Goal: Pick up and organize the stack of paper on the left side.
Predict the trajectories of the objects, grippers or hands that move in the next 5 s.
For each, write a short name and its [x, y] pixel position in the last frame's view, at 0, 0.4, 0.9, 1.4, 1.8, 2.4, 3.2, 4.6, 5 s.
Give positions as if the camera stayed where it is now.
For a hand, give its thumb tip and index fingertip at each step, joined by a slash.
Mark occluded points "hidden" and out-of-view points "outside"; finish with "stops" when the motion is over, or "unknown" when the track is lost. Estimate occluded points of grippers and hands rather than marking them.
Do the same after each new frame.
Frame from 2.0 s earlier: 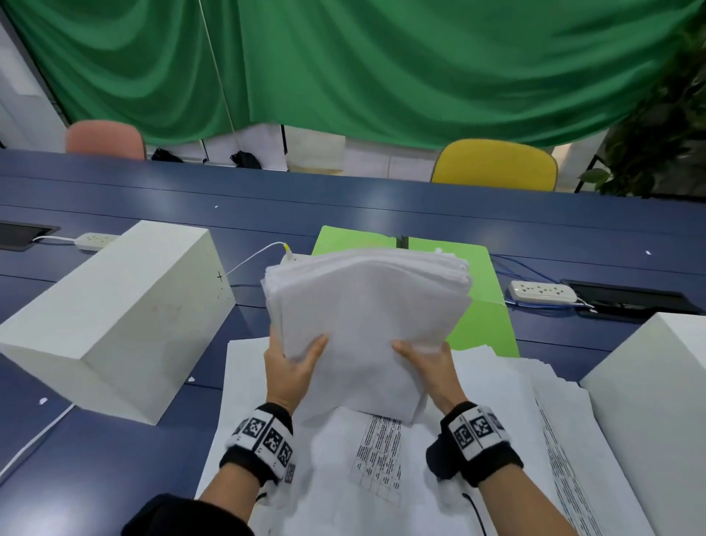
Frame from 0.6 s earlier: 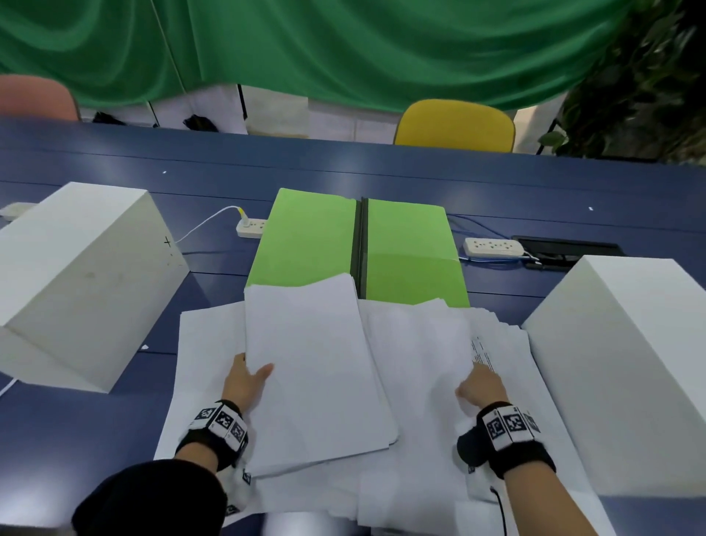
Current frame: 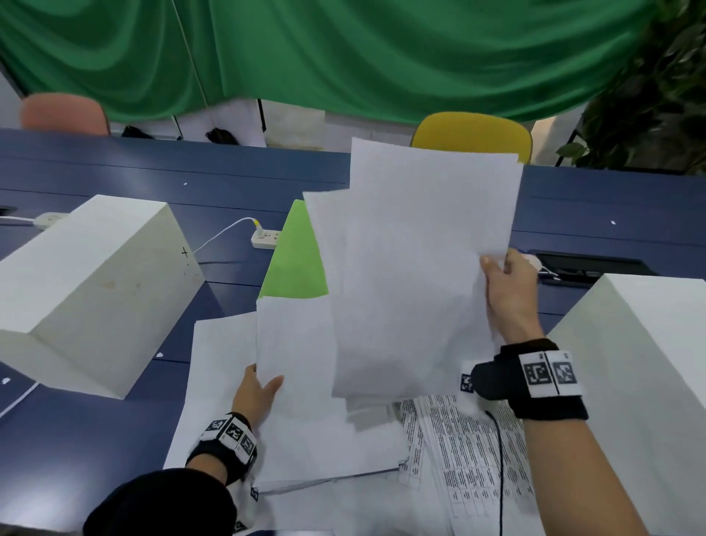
stack of white paper: [314, 398] [319, 392] [323, 383] [334, 248] [323, 301] [331, 310] [340, 388] [284, 277] [360, 388]
bunch of blank white sheets: [419, 271] [337, 366] hidden hidden hidden hidden hidden hidden hidden
left hand: [280, 377]/[264, 368] [278, 367]/[251, 350] [286, 369]/[274, 353] [279, 293]/[257, 272] [279, 284]/[238, 251] [295, 316]/[281, 292] [301, 375]/[293, 362] [228, 282]/[220, 264] [312, 374]/[302, 357]
right hand: [482, 255]/[478, 254] [390, 328]/[391, 317] [356, 353]/[384, 339] [380, 274]/[386, 256] [361, 295]/[372, 277] [372, 302]/[375, 291] [445, 362]/[439, 361] [450, 364]/[444, 364] [413, 354]/[398, 377]

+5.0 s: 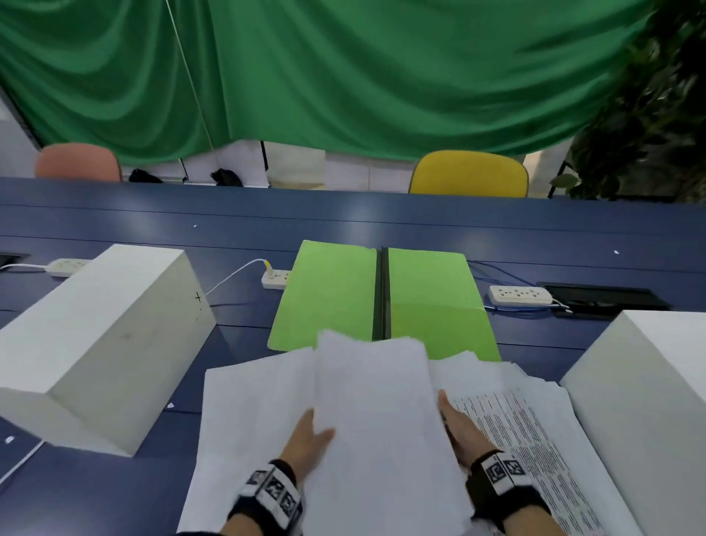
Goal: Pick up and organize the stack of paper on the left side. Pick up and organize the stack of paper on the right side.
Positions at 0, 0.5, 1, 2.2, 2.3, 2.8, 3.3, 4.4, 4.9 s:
stack of white paper: [381, 437] [382, 411] [393, 329] [382, 370] [378, 394] [372, 449] [374, 450] [374, 452] [410, 402]
bunch of printed sheets: [524, 448] [524, 448] [524, 448] [524, 448] [524, 448] [524, 448] [501, 462] [625, 489] hidden
left hand: [331, 422]/[319, 404] [342, 396]/[314, 376] [348, 322]/[310, 289] [338, 355]/[332, 342] [339, 365]/[333, 349] [325, 420]/[313, 413] [324, 418]/[311, 413] [327, 424]/[318, 410] [355, 388]/[352, 368]
right hand: [434, 398]/[420, 423] [421, 410]/[417, 390] [434, 334]/[447, 322] [414, 341]/[420, 328] [416, 347]/[424, 332] [492, 438]/[549, 426] [505, 436]/[560, 442] [563, 412]/[553, 395] [468, 410]/[467, 414]

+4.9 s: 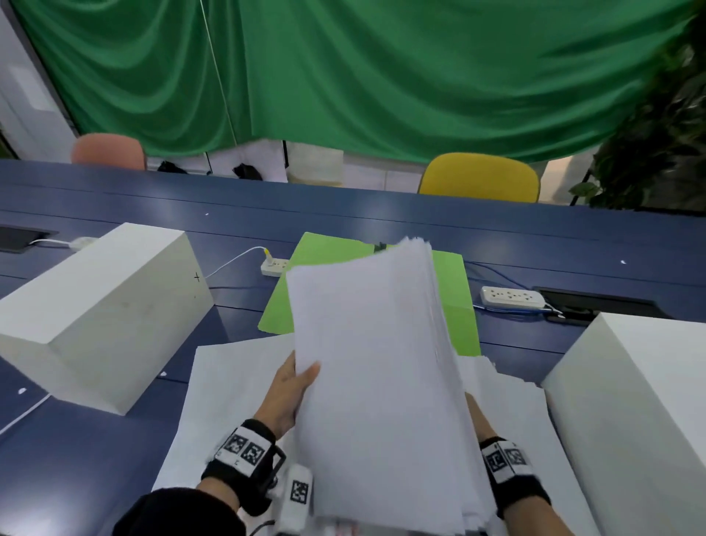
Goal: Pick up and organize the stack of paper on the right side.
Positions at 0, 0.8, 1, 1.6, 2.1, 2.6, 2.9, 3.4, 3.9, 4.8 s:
stack of white paper: [381, 387] [386, 375] [405, 286] [392, 328] [385, 380] [377, 416] [377, 415] [376, 413] [366, 422] [380, 386]
bunch of blank white sheets: hidden hidden hidden hidden hidden [499, 460] [499, 460] [496, 470] [476, 313] hidden
left hand: [325, 366]/[325, 349] [342, 348]/[334, 334] [345, 291]/[342, 281] [347, 325]/[346, 318] [344, 374]/[343, 367] [326, 413]/[322, 413] [327, 412]/[323, 412] [326, 410]/[321, 412] [326, 411]/[322, 411] [349, 383]/[345, 367]
right hand: [440, 401]/[438, 404] [431, 371]/[434, 353] [453, 315]/[462, 303] [430, 339]/[437, 334] [452, 357]/[455, 355] [513, 451]/[535, 432] [502, 445]/[520, 430] [497, 454]/[523, 433] [543, 313]/[543, 311] [414, 392]/[450, 385]

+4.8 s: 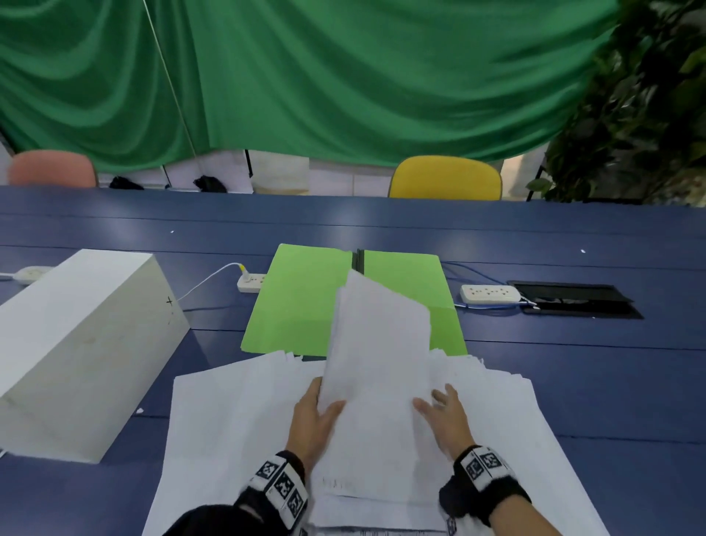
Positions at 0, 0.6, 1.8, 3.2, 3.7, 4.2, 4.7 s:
stack of white paper: [375, 398] [373, 334] [349, 462] [353, 438] [379, 285] [373, 390] [374, 423]
bunch of blank white sheets: [221, 437] [221, 437] [221, 437] [221, 437] [221, 437] [221, 437] [214, 468]
left hand: [345, 399]/[339, 382] [328, 327]/[302, 309] [303, 427]/[286, 416] [319, 410]/[307, 394] [317, 313]/[290, 286] [232, 422]/[205, 423] [205, 441]/[178, 431]
right hand: [409, 399]/[442, 387] [415, 336]/[419, 322] [487, 446]/[505, 427] [375, 416]/[414, 395] [411, 333]/[422, 316] [407, 388]/[405, 378] [402, 408]/[430, 403]

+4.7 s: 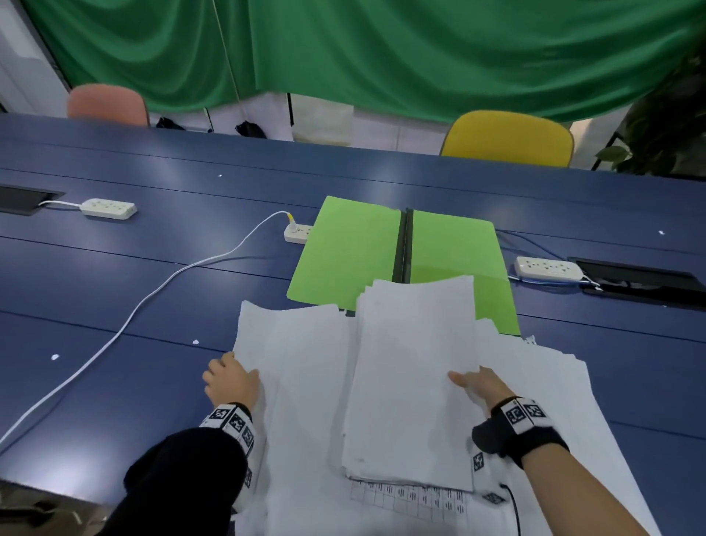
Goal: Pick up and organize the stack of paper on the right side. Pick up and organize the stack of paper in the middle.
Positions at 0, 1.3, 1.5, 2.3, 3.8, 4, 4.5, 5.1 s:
stack of white paper: [413, 381] [421, 387] [422, 386] [419, 376] [452, 316] [448, 313] [437, 298] [457, 319]
bunch of blank white sheets: [289, 403] [451, 349] hidden hidden hidden hidden hidden hidden
left hand: [255, 376]/[231, 364] [376, 334]/[364, 313] [387, 369]/[364, 339] [387, 352]/[344, 330] [369, 237]/[365, 209] [375, 208]/[367, 198] [385, 291]/[365, 267] [402, 239]/[398, 220]

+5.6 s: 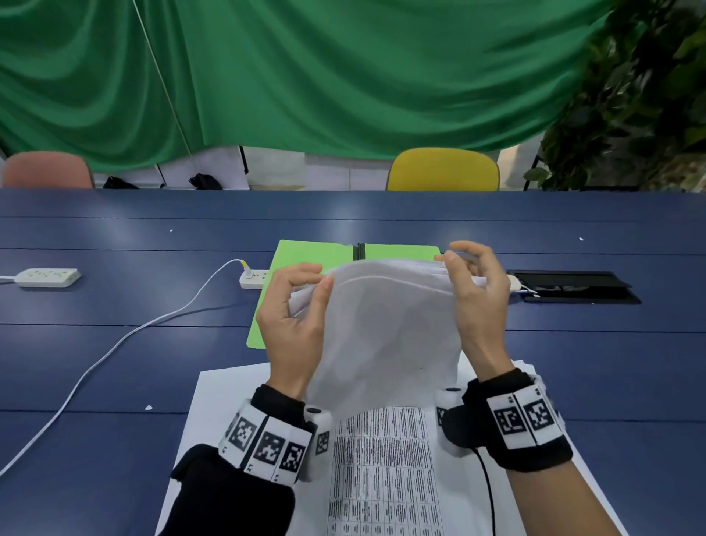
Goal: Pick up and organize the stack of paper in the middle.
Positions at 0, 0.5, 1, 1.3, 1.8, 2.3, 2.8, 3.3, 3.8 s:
stack of white paper: [386, 335] [381, 336] [385, 333] [380, 333] [379, 277] [383, 348] [383, 344] [385, 341] [384, 338]
left hand: [324, 275]/[322, 282] [291, 279]/[275, 262] [301, 271]/[266, 250] [312, 285]/[251, 255] [323, 276]/[294, 257] [309, 288]/[312, 276] [304, 280]/[302, 262] [311, 268]/[291, 258] [300, 284]/[263, 261]
right hand: [447, 255]/[447, 248] [453, 256]/[457, 239] [450, 257]/[449, 240] [457, 266]/[457, 238] [422, 287]/[434, 271] [425, 297]/[467, 249] [456, 266]/[448, 283] [457, 257]/[473, 250] [459, 286]/[464, 258]

